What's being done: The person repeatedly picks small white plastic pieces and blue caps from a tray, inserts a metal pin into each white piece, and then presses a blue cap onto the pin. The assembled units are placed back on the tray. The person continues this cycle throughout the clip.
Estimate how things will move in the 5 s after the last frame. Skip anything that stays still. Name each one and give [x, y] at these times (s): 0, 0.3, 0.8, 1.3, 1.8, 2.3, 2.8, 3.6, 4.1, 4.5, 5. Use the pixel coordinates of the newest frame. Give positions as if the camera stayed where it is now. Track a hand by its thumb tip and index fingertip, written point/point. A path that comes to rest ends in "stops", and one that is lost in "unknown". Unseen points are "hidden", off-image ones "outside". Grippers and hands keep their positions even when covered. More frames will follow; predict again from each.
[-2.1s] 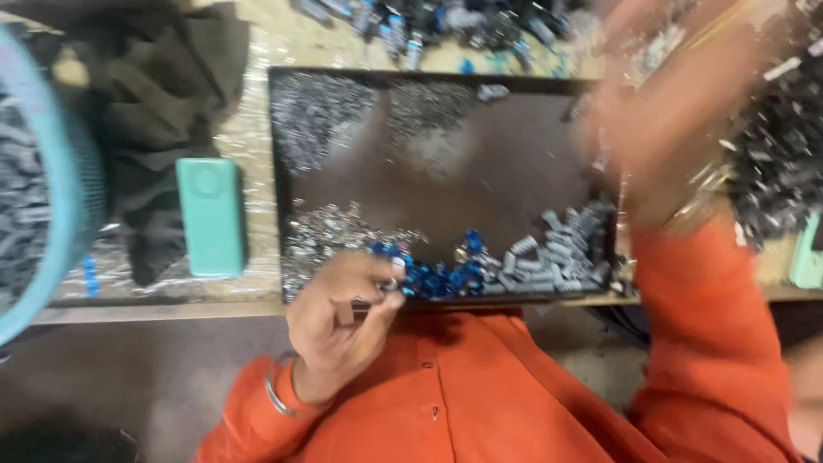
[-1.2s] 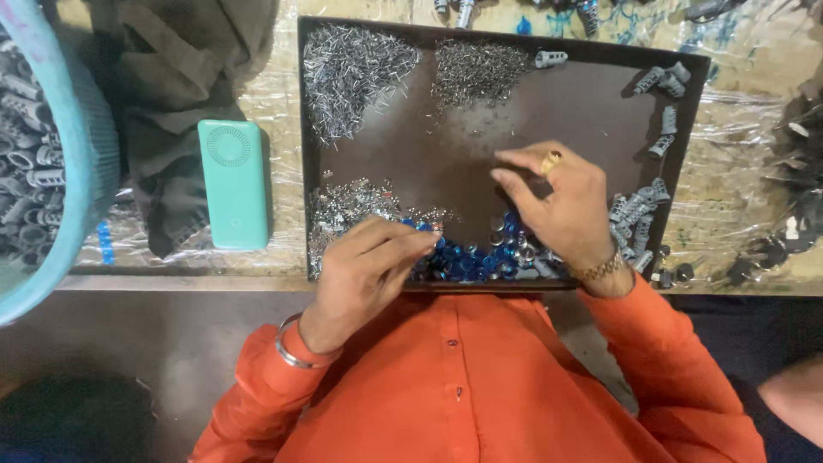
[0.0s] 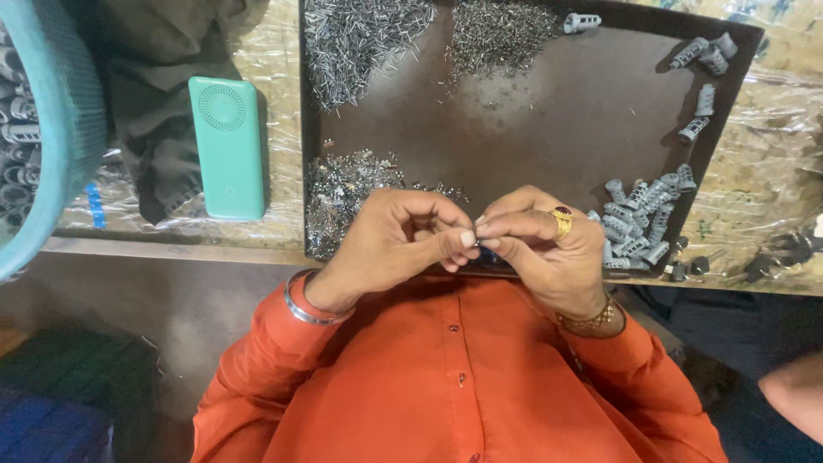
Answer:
small metal plates with pin: [473, 237] [453, 241] [393, 221] [431, 214] [418, 215] [431, 208] [451, 229] [461, 241] [465, 254] [464, 253] [468, 263]
left hand: [464, 234]/[470, 234] [450, 238]/[458, 235] [392, 221]/[392, 218] [429, 219]/[429, 214] [411, 221]/[412, 216] [427, 216]/[429, 208] [446, 233]/[442, 229] [453, 244]/[446, 241] [456, 253]/[456, 249] [458, 255]/[457, 250] [461, 268]/[457, 261]
right hand: [496, 237]/[496, 231] [468, 230]/[449, 221] [420, 85]/[424, 79] [435, 77]/[424, 71] [435, 88]/[436, 87] [432, 183]/[430, 172] [467, 230]/[474, 221] [475, 242]/[479, 233] [465, 261]/[477, 250] [469, 251]/[477, 253] [469, 272]/[479, 248]

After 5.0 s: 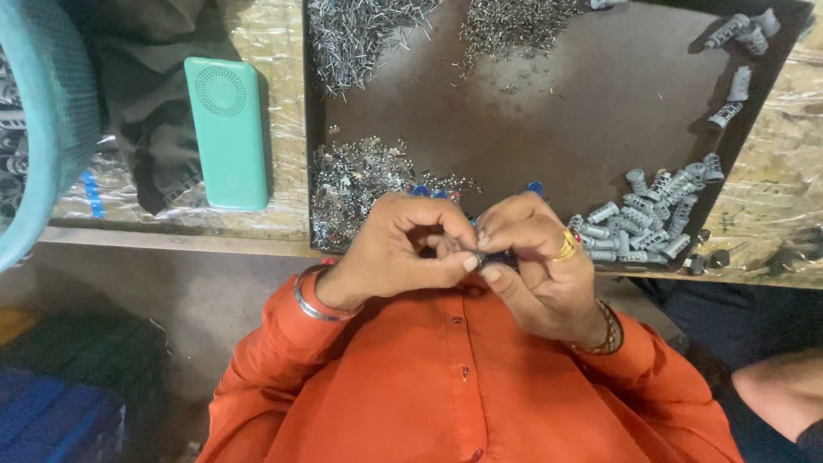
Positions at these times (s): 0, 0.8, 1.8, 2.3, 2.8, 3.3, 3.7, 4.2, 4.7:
gray slotted plastic cylinder: [607, 3] [615, 14] [511, 244] [495, 250] [449, 214] [421, 219] [472, 215] [495, 249] [478, 242]
left hand: [471, 262]/[467, 254] [457, 262]/[453, 255] [489, 262]/[475, 259] [488, 239]/[476, 231] [448, 221]/[449, 199] [427, 229]/[425, 203] [461, 221]/[465, 201] [495, 264]/[489, 239] [480, 251]/[473, 227]
right hand: [480, 266]/[491, 243] [640, 70]/[646, 39] [518, 259]/[521, 241] [504, 253]/[509, 243] [480, 201]/[482, 188] [473, 236]/[475, 215] [488, 231]/[496, 217] [516, 245]/[511, 236] [498, 252]/[496, 247]

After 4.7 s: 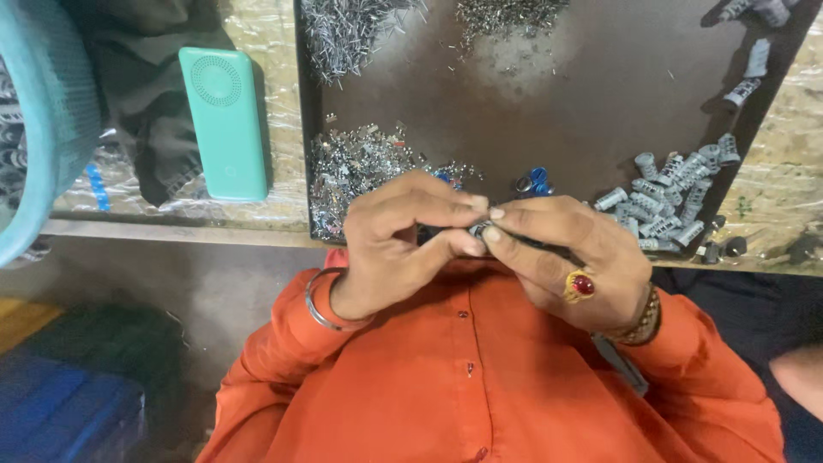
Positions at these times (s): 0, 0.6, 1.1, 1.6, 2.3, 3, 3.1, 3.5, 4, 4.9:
gray slotted plastic cylinder: [478, 229] [521, 215] [533, 229] hidden hidden hidden hidden hidden hidden hidden
shiny blue cap: hidden [522, 228] [532, 239] [508, 263] [516, 226] hidden hidden hidden hidden hidden
left hand: [482, 239]/[474, 214] [503, 223]/[513, 204] [521, 234]/[534, 211] [512, 271]/[527, 249] [511, 226]/[516, 203] [582, 325]/[576, 295] [588, 354]/[588, 319] [430, 215]/[423, 193] [419, 210]/[419, 189] [409, 201]/[415, 193]
right hand: [501, 239]/[498, 234] [543, 237]/[543, 219] [553, 254]/[551, 239] [699, 248]/[723, 230] [542, 242]/[547, 231] [704, 145]/[729, 134] [564, 137]/[581, 113] [462, 200]/[449, 195] [457, 86]/[460, 79] [446, 65]/[446, 50]

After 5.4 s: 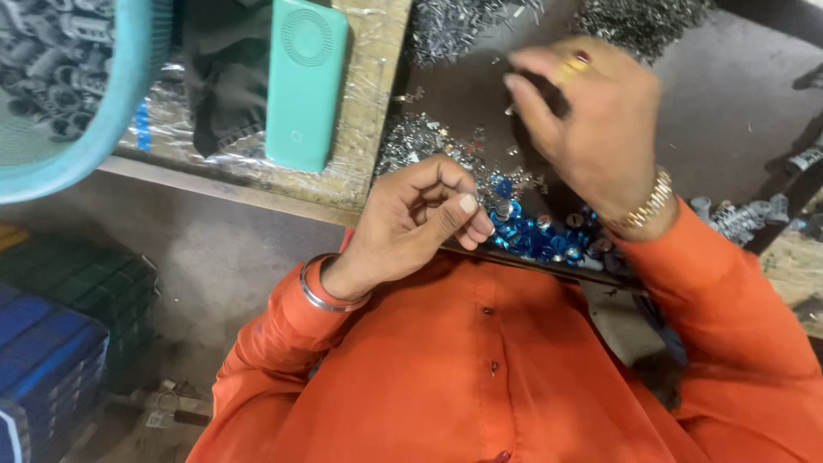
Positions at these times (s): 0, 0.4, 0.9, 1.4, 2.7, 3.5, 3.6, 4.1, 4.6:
gray slotted plastic cylinder: hidden hidden hidden hidden hidden [594, 231] [549, 244] [547, 261] [560, 201]
small metal plates with pin: [472, 195] [482, 194] [503, 217] [491, 228] [523, 234] [534, 254] [535, 247] hidden hidden
left hand: [468, 200]/[472, 205] [475, 199]/[479, 203] [494, 214]/[500, 214] [482, 228]/[478, 223] [517, 235]/[507, 233] [532, 256]/[526, 250] [531, 251]/[521, 245] [527, 262]/[515, 257] [542, 222]/[541, 212]
right hand: [520, 84]/[523, 71] [528, 164]/[527, 154] [527, 219]/[528, 214] [518, 38]/[511, 17] [533, 238]/[543, 229] [575, 252]/[582, 233] [568, 257]/[573, 237] [559, 268]/[559, 250] [554, 200]/[558, 201]

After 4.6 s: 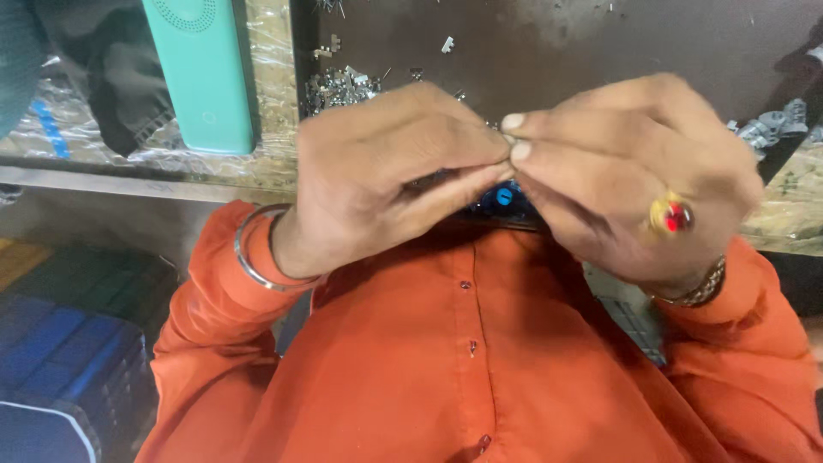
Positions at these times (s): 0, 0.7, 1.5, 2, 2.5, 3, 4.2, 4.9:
gray slotted plastic cylinder: [507, 144] [453, 184] hidden hidden [543, 129] hidden hidden hidden
shiny blue cap: hidden [507, 180] [484, 225] [567, 204] [536, 144] hidden hidden hidden
black-headed key: hidden hidden hidden [723, 180] [526, 170] hidden hidden hidden
small metal plates with pin: hidden hidden hidden hidden hidden hidden [442, 164] [471, 181]
left hand: [493, 172]/[486, 161] [454, 192]/[459, 166] [496, 235]/[513, 209] [557, 219]/[568, 190] [528, 198]/[517, 174] [496, 230]/[482, 230] [427, 171]/[440, 156] [456, 188]/[464, 185]
right hand: [500, 144]/[501, 145] [510, 185]/[508, 153] [809, 166]/outside [743, 182]/[781, 166] [546, 194]/[561, 180] [496, 43]/[488, 26] outside [484, 181]/[486, 173]

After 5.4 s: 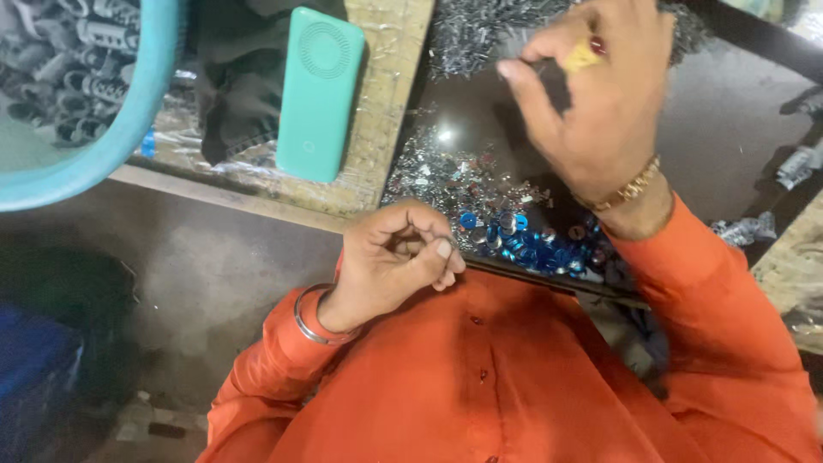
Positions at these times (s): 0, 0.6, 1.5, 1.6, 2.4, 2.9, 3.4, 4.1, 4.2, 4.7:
gray slotted plastic cylinder: hidden hidden hidden hidden hidden hidden hidden [628, 252] [611, 258] [569, 264]
small metal plates with pin: [449, 242] [462, 219] [505, 224] [507, 230] [461, 226] [439, 223] [463, 217] [578, 278] [564, 269] [559, 276]
left hand: [449, 241]/[451, 239] [458, 219]/[459, 211] [496, 225]/[498, 221] [498, 231]/[495, 226] [459, 226]/[450, 224] [438, 223]/[425, 227] [457, 220]/[445, 210] [571, 279]/[567, 273] [561, 274]/[555, 266] [553, 280]/[541, 276]
right hand: [494, 90]/[517, 71] [531, 99]/[526, 98] [518, 229]/[531, 219] [518, 231]/[529, 220] [508, 207]/[510, 190] [511, 226]/[512, 223] [413, 324]/[388, 313] [605, 244]/[622, 232] [593, 261]/[610, 242] [569, 283]/[579, 269]

